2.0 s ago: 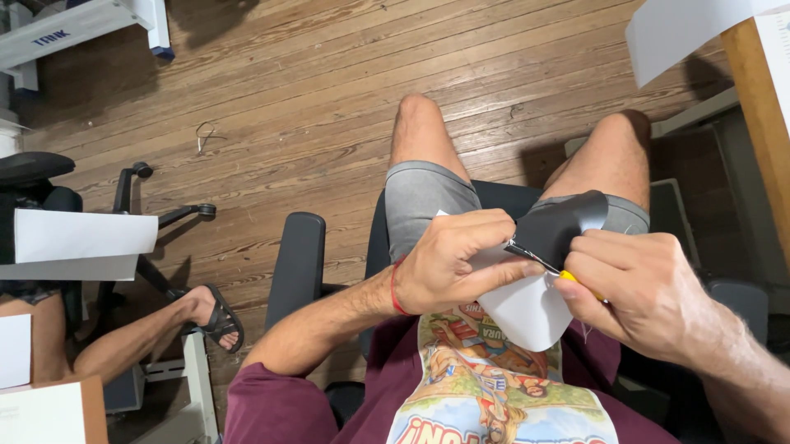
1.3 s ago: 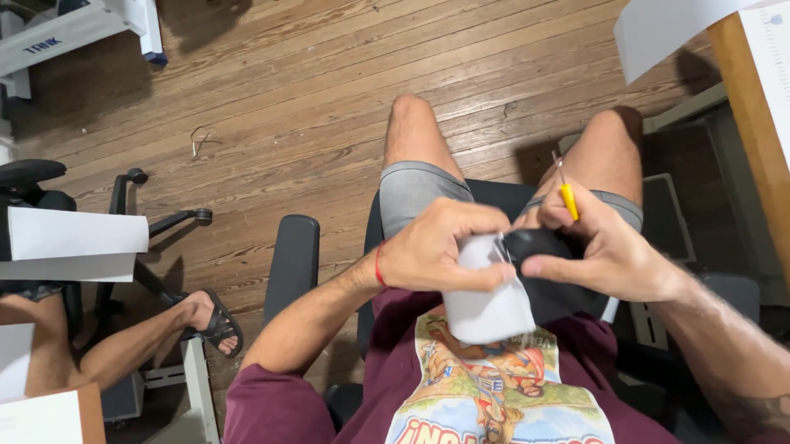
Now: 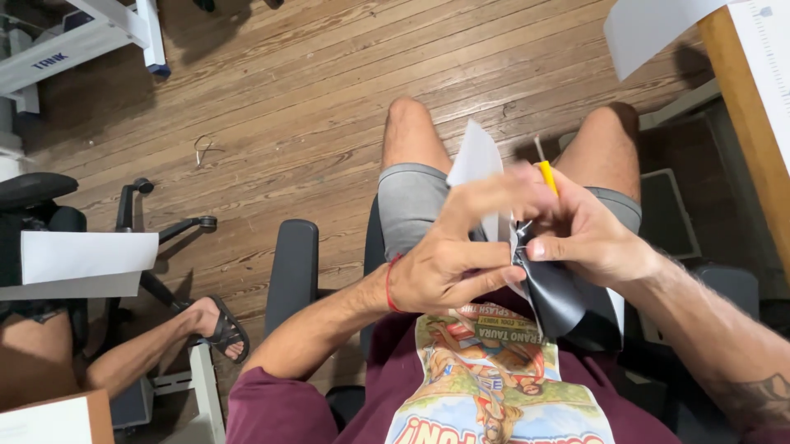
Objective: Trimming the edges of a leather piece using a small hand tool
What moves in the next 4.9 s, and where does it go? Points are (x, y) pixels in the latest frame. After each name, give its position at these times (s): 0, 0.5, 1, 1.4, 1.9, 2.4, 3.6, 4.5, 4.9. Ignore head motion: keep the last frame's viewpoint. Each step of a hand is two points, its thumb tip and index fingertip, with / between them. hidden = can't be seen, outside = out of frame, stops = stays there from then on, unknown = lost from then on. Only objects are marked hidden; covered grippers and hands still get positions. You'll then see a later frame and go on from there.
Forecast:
black and white stitched leather piece: (541, 274) (517, 248) (516, 246) (526, 253) (518, 261) (537, 213) (468, 256) (463, 240) (467, 241)
yellow-handled seam ripper: (547, 175) (551, 276) (541, 272) (565, 260) (583, 180) (684, 127) (592, 218) (546, 283) (551, 276)
left hand: (519, 276)/(531, 264) (507, 254)/(494, 256) (513, 259)/(503, 250) (516, 248)/(507, 232) (499, 264)/(477, 273) (520, 276)/(504, 177) (505, 246)/(501, 220) (498, 264)/(502, 217) (495, 259)/(510, 202)
right hand: (533, 253)/(515, 189) (550, 279)/(594, 296) (537, 270)/(578, 290) (576, 263)/(606, 292) (536, 261)/(566, 207) (562, 176)/(644, 151) (598, 227)/(590, 258) (552, 286)/(586, 321) (564, 270)/(580, 310)

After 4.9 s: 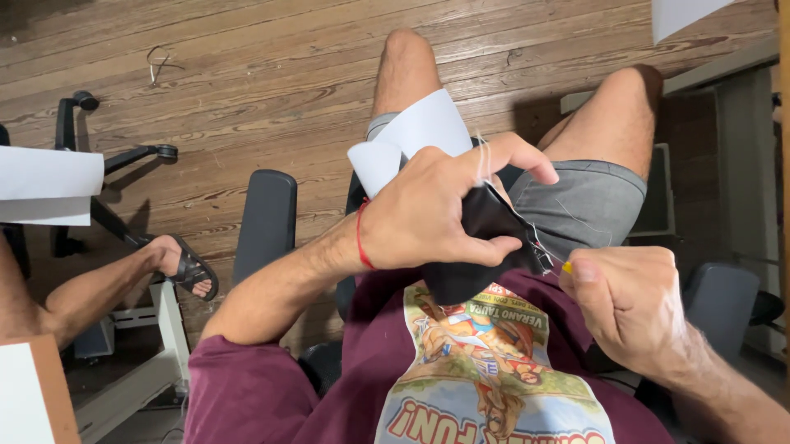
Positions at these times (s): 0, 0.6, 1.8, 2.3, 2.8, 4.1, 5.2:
black and white stitched leather piece: (484, 222) (495, 225) (501, 222) (509, 219) (516, 226) (510, 228) (516, 222)
yellow-handled seam ripper: (567, 266) (630, 218) (590, 273) (591, 277) (598, 278) (593, 260) (603, 253)
left hand: (513, 246)/(543, 184) (540, 265)/(544, 194) (543, 233)/(535, 237) (544, 237)/(544, 239) (554, 270)/(557, 244) (560, 254)/(549, 237) (567, 245)/(558, 225)
right hand: (586, 265)/(589, 303) (544, 260)/(615, 249) (602, 277)/(619, 306) (601, 280)/(618, 304) (617, 290)/(628, 314) (605, 274)/(599, 287) (628, 251)/(607, 296)

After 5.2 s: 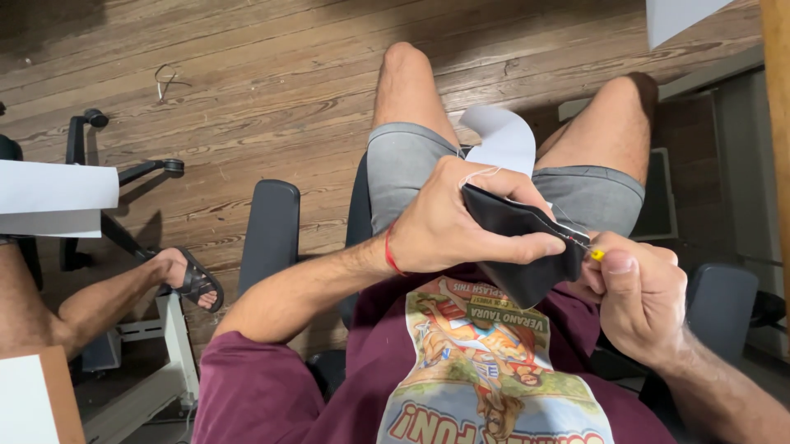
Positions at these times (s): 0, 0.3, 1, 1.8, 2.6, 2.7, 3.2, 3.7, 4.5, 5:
black and white stitched leather piece: (509, 224) (512, 228) (521, 223) (604, 161) (618, 176) (634, 188) (618, 257) (587, 271) (579, 282) (551, 262)
yellow-handled seam ripper: (596, 254) (589, 255) (621, 241) outside outside outside (707, 162) (679, 209) (641, 148) (630, 314)
left hand: (558, 245)/(550, 227) (561, 248)/(551, 235) (566, 238)/(551, 224) (593, 182)/(596, 164) (579, 188)/(582, 174) (601, 266)/(621, 158) (628, 275)/(574, 235) (584, 293)/(539, 279) (569, 301)/(536, 289) (568, 281)/(557, 265)
right hand: (620, 251)/(602, 296) (614, 250)/(612, 299) (636, 249)/(605, 264) (619, 190)/(766, 182) (638, 197)/(777, 164) (663, 160)/(757, 160) (641, 255)/(708, 189) (610, 294)/(669, 224) (596, 272)/(643, 190) (636, 334)/(663, 340)

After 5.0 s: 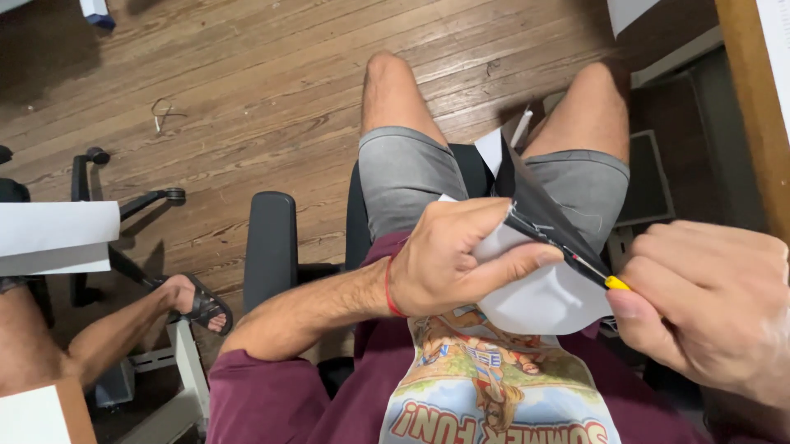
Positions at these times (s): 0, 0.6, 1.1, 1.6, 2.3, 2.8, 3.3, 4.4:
black and white stitched leather piece: (533, 241) (531, 241) (535, 238) (544, 240) (540, 240) (519, 270) (543, 233) (548, 241)
yellow-handled seam ripper: (614, 282) (606, 293) (602, 290) (614, 297) (605, 286) (589, 211) (636, 202) (638, 146)
left hand: (551, 257)/(540, 243) (553, 274)/(539, 253) (554, 271)/(552, 256) (565, 275)/(535, 264) (562, 275)/(548, 261) (538, 294)/(498, 273) (563, 253)/(520, 250) (559, 258)/(552, 262)
right hand: (619, 299)/(650, 305) (606, 299)/(642, 313) (612, 306)/(616, 310) (622, 301)/(625, 322) (618, 297)/(611, 310) (573, 293)/(578, 174) (559, 248)/(628, 232) (598, 207)/(568, 154)

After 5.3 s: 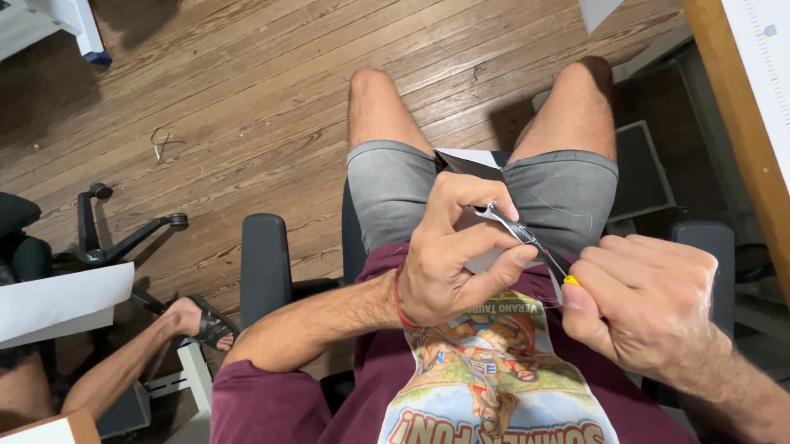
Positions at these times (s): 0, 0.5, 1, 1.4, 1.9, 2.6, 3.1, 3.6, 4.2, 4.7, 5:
black and white stitched leather piece: (504, 232) (504, 230) (491, 219) (506, 229) (503, 227) (506, 239) (526, 250) (521, 241) (533, 242) (522, 223) (517, 218)
yellow-handled seam ripper: (570, 281) (557, 270) (563, 258) (575, 282) (570, 281) (591, 258) (582, 189) (619, 186) (652, 180) (637, 202) (577, 286)
left hand: (528, 252)/(520, 248) (527, 253)/(519, 247) (530, 238)/(511, 232) (527, 244)/(517, 237) (534, 248)/(515, 239) (543, 254)/(533, 249) (536, 288)/(510, 284) (519, 257)/(501, 266) (532, 274)/(522, 276) (527, 248)/(518, 239) (535, 259)/(520, 250)
right hand: (571, 281)/(608, 306) (561, 281)/(580, 295) (572, 270)/(591, 295) (579, 289)/(608, 312) (566, 286)/(597, 304) (594, 274)/(584, 281) (541, 295)/(576, 215) (546, 257)/(610, 218) (569, 260)/(641, 213) (635, 218)/(611, 214) (572, 283)/(614, 309)

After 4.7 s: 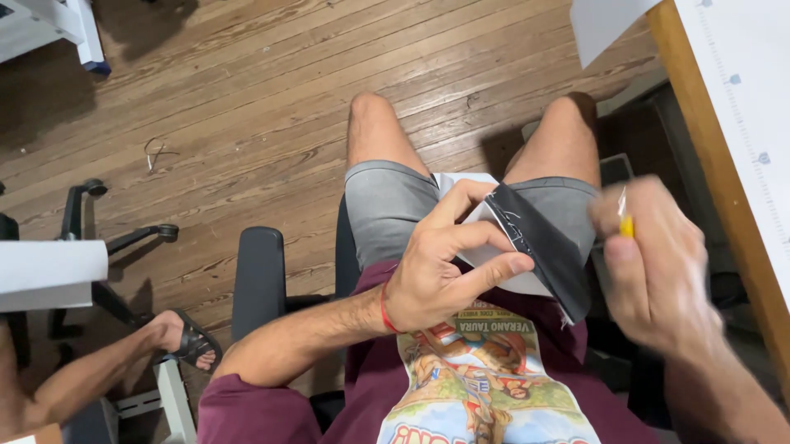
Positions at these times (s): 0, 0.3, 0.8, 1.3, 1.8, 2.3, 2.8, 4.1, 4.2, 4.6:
black and white stitched leather piece: (521, 241) (516, 236) (514, 236) (516, 240) (524, 254) (527, 263) (510, 254) (501, 244) (503, 244) (513, 261)
yellow-handled seam ripper: (626, 224) (571, 302) (564, 296) (599, 273) (602, 194) (626, 178) (623, 306) (562, 285) (585, 279) (584, 205)
left hand: (525, 264)/(516, 255) (534, 274)/(519, 266) (534, 271)/(517, 260) (543, 279)/(527, 268) (536, 292)/(517, 285) (532, 286)/(517, 286) (532, 280)/(521, 274) (542, 283)/(530, 277) (543, 281)/(529, 275) (538, 307)/(515, 303)
right hand: (625, 239)/(601, 236) (567, 299)/(606, 325) (558, 294)/(595, 321) (603, 287)/(584, 298) (549, 275)/(587, 230) (554, 248)/(606, 211) (624, 311)/(648, 337) (563, 299)/(577, 309) (591, 291)/(571, 298) (578, 326)/(570, 232)

